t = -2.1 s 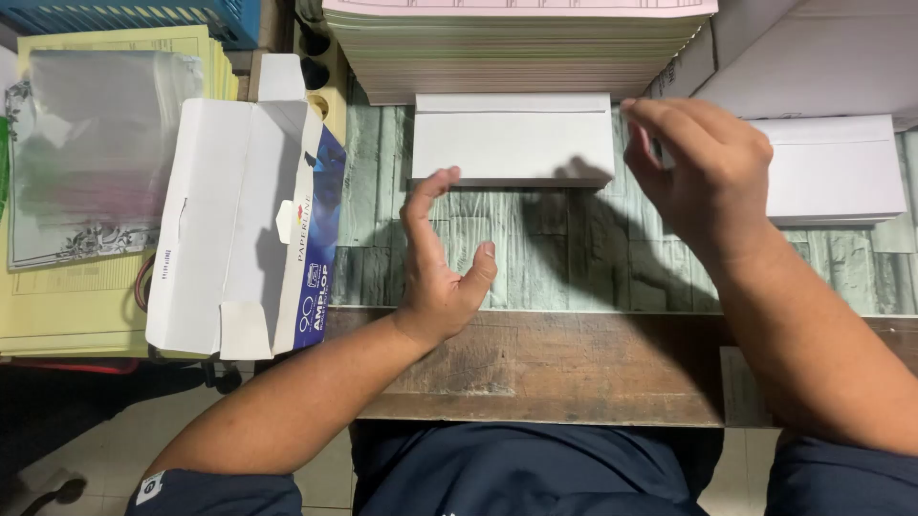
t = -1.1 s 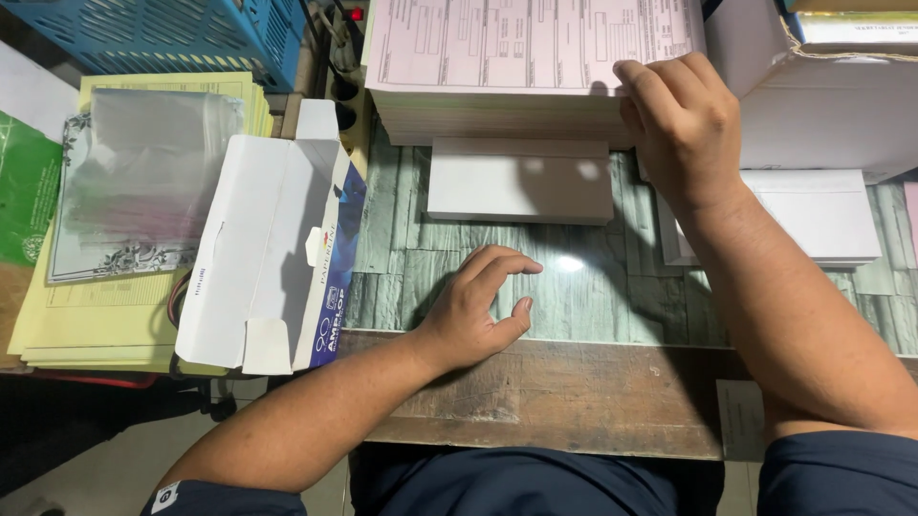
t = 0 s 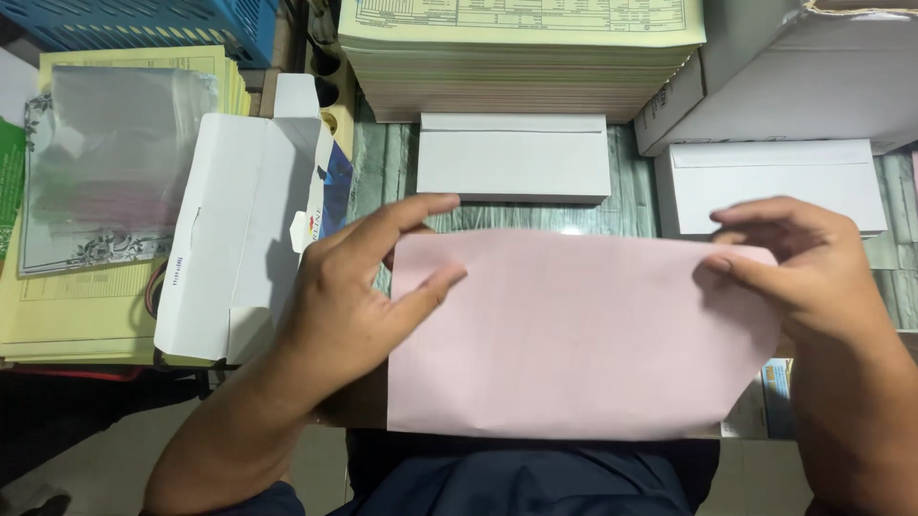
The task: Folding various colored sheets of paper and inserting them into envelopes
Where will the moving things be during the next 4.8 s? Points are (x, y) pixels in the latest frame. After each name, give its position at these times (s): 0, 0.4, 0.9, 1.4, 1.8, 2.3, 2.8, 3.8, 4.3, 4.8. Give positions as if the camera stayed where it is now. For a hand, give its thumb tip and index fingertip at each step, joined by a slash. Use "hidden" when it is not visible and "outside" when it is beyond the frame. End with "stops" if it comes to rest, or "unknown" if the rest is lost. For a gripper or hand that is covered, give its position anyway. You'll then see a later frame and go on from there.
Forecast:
pink printed paper sheet: (574, 333) (539, 300) (521, 298) (512, 290) (497, 291) stops
left hand: (460, 275)/(445, 204) (505, 322)/(522, 247) (521, 348)/(541, 277) (528, 337)/(543, 264) (515, 310)/(522, 226) (540, 346)/(535, 245) stops
right hand: (710, 262)/(719, 220) (620, 246)/(624, 213) (633, 279)/(675, 187) (631, 285)/(626, 274) (560, 326)/(558, 279) (547, 328)/(551, 261) (579, 296)/(573, 239) (595, 399)/(568, 271) (583, 321)/(578, 244) (589, 290)/(610, 215)

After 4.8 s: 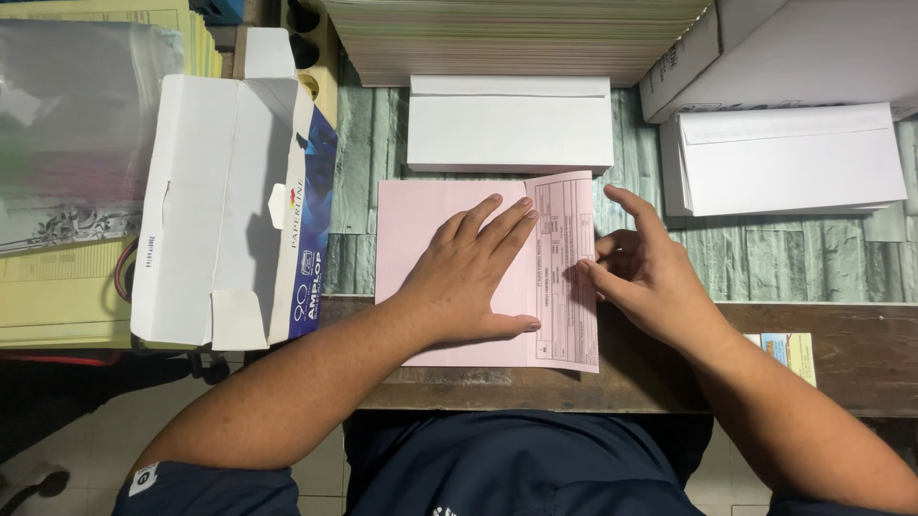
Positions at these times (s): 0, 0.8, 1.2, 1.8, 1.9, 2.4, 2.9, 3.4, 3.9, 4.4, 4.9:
pink printed paper sheet: (488, 272) (550, 288) (571, 293) (558, 312) (557, 303) (530, 293) (507, 279) stops
left hand: (538, 327)/(530, 218) (510, 376)/(498, 257) (487, 429)/(522, 301) (539, 309)/(540, 212) (535, 311)/(544, 217) (514, 281)/(529, 241) (497, 263)/(512, 195) (521, 315)/(521, 217) (523, 316)/(522, 215) (504, 315)/(519, 213) (519, 317)/(522, 218)
right hand: (589, 269)/(613, 189) (675, 289)/(686, 286) (627, 329)/(642, 322) (636, 355)/(645, 365) (640, 342)/(643, 344) (582, 300)/(580, 278) (548, 315)/(549, 260) (555, 312)/(555, 242) (569, 309)/(570, 230) (557, 312)/(560, 234) (566, 313)/(564, 233)

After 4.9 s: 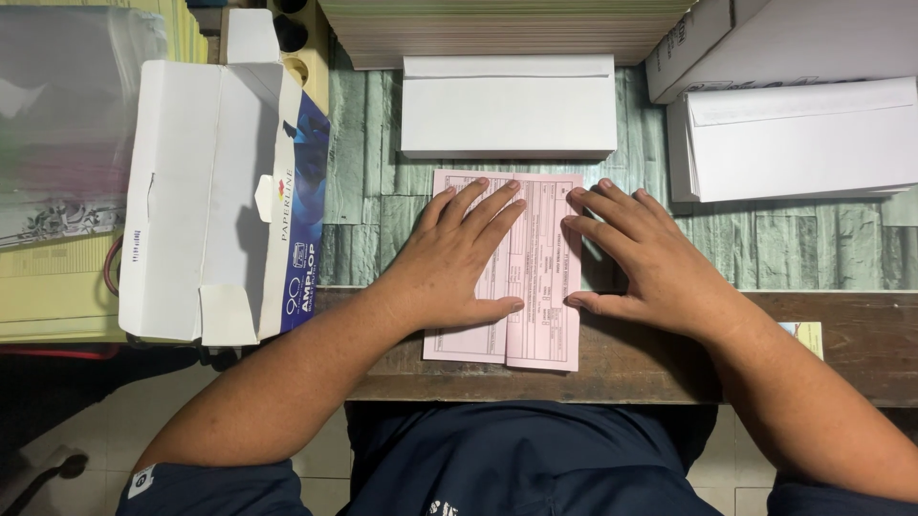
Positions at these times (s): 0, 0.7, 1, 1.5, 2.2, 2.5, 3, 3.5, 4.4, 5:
pink printed paper sheet: (503, 268) (505, 268) (503, 269) (504, 271) (503, 270) (506, 268) (536, 230) (511, 259) (519, 279) (560, 279)
left hand: (518, 307)/(521, 205) (521, 355)/(521, 207) (519, 371)/(522, 208) (518, 374)/(524, 203) (519, 373)/(523, 196) (520, 369)/(523, 192) (520, 270)/(451, 132) (383, 161)/(477, 147) (475, 224)/(445, 230) (535, 290)/(542, 262)
right hand: (566, 303)/(564, 220) (569, 348)/(569, 217) (555, 331)/(568, 205) (574, 392)/(549, 321) (556, 259)/(559, 182) (577, 242)/(622, 140) (603, 251)/(609, 231) (562, 306)/(576, 304) (555, 295)/(550, 243) (574, 296)/(583, 266)

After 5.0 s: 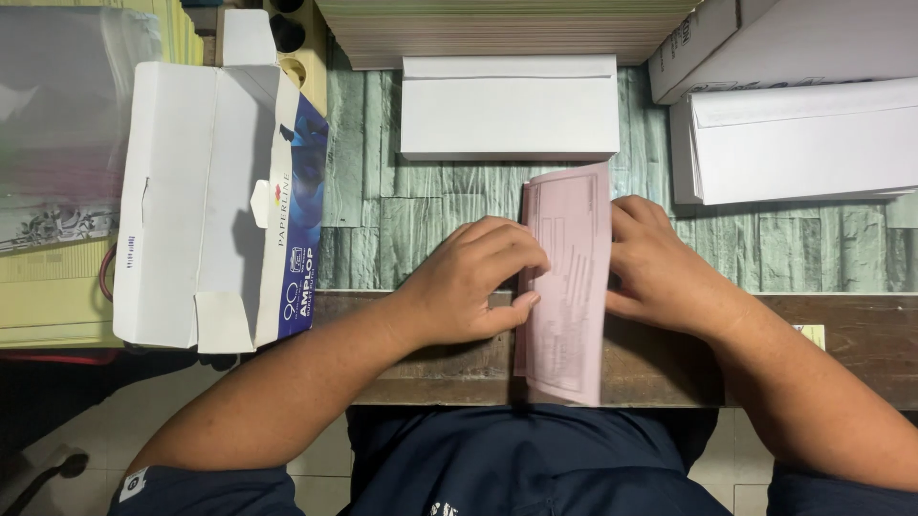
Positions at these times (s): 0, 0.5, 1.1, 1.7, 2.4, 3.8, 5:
left hand: (538, 295)/(544, 266) (544, 309)/(550, 274) (543, 310)/(549, 276) (536, 311)/(545, 275) (536, 320)/(544, 269) (539, 383)/(534, 218) (535, 293)/(524, 208)
right hand: (576, 299)/(585, 269) (622, 239)/(598, 199) (600, 239)/(585, 198) (596, 256)/(585, 206) (586, 269)/(579, 203) (573, 271)/(569, 209) (562, 317)/(546, 244)

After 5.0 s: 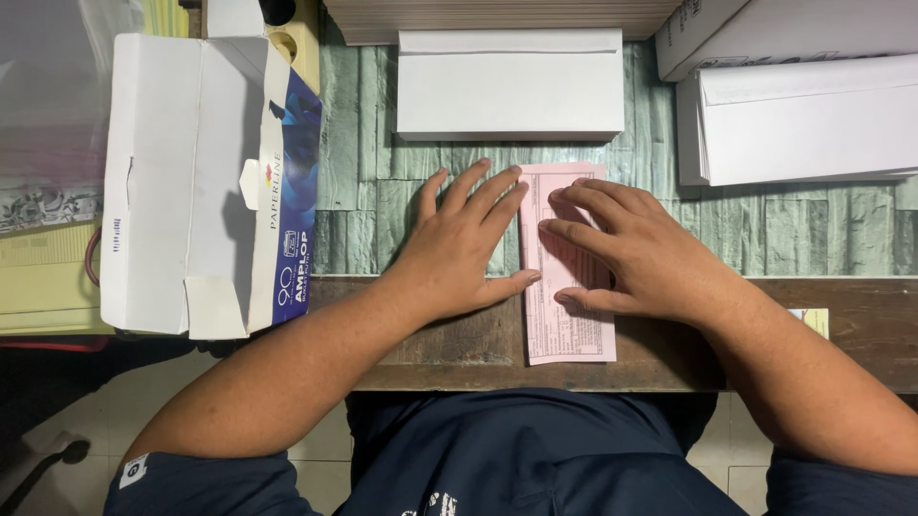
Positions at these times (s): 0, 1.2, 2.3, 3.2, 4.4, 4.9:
pink printed paper sheet: (567, 264) (569, 264) (568, 267) (572, 269) (528, 249) (512, 256)
left hand: (535, 276)/(524, 188) (536, 269)/(548, 214) (541, 347)/(529, 181) (555, 313)/(534, 189) (505, 269)/(489, 197) (482, 254)/(527, 209)
right hand: (562, 301)/(547, 226) (567, 293)/(551, 217) (550, 291)/(525, 248) (577, 437)/(568, 414) (554, 334)/(526, 257) (562, 274)/(550, 259)

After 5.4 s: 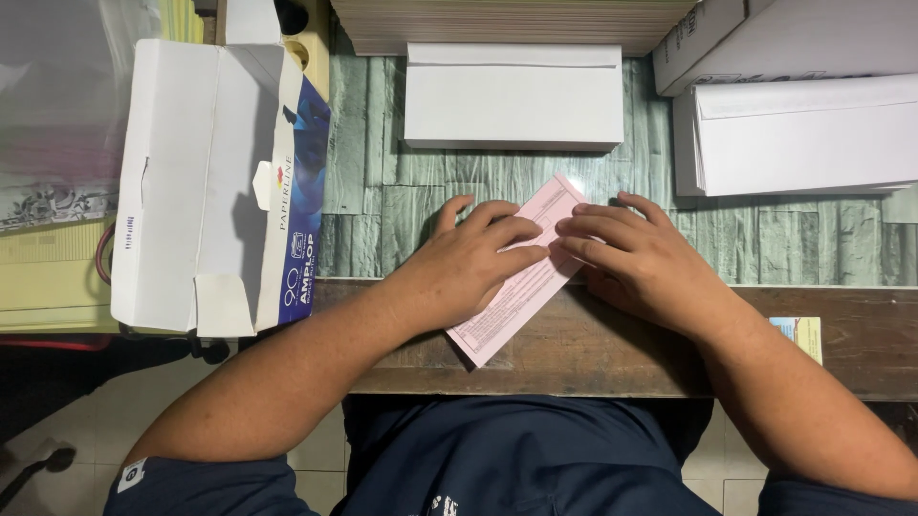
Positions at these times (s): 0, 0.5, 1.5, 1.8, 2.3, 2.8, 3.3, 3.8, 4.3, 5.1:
pink printed paper sheet: (516, 271) (530, 270) (540, 275) (542, 275) (549, 273) (559, 299) (568, 237) (558, 253) (566, 244) (546, 264)
left hand: (502, 266)/(540, 255) (517, 286)/(529, 254) (538, 318)/(565, 279) (532, 317)/(567, 275) (504, 354)/(554, 277) (526, 415)/(565, 310) (499, 254)/(525, 203) (519, 314)/(560, 226) (494, 247)/(520, 215) (507, 257)/(516, 216)
right hand: (587, 273)/(565, 246) (603, 258)/(596, 241) (595, 241)/(598, 208) (592, 266)/(581, 226) (607, 288)/(588, 243) (620, 295)/(594, 233) (639, 261)/(632, 241) (644, 228)/(639, 182) (704, 218)/(662, 179) (608, 253)/(608, 193)

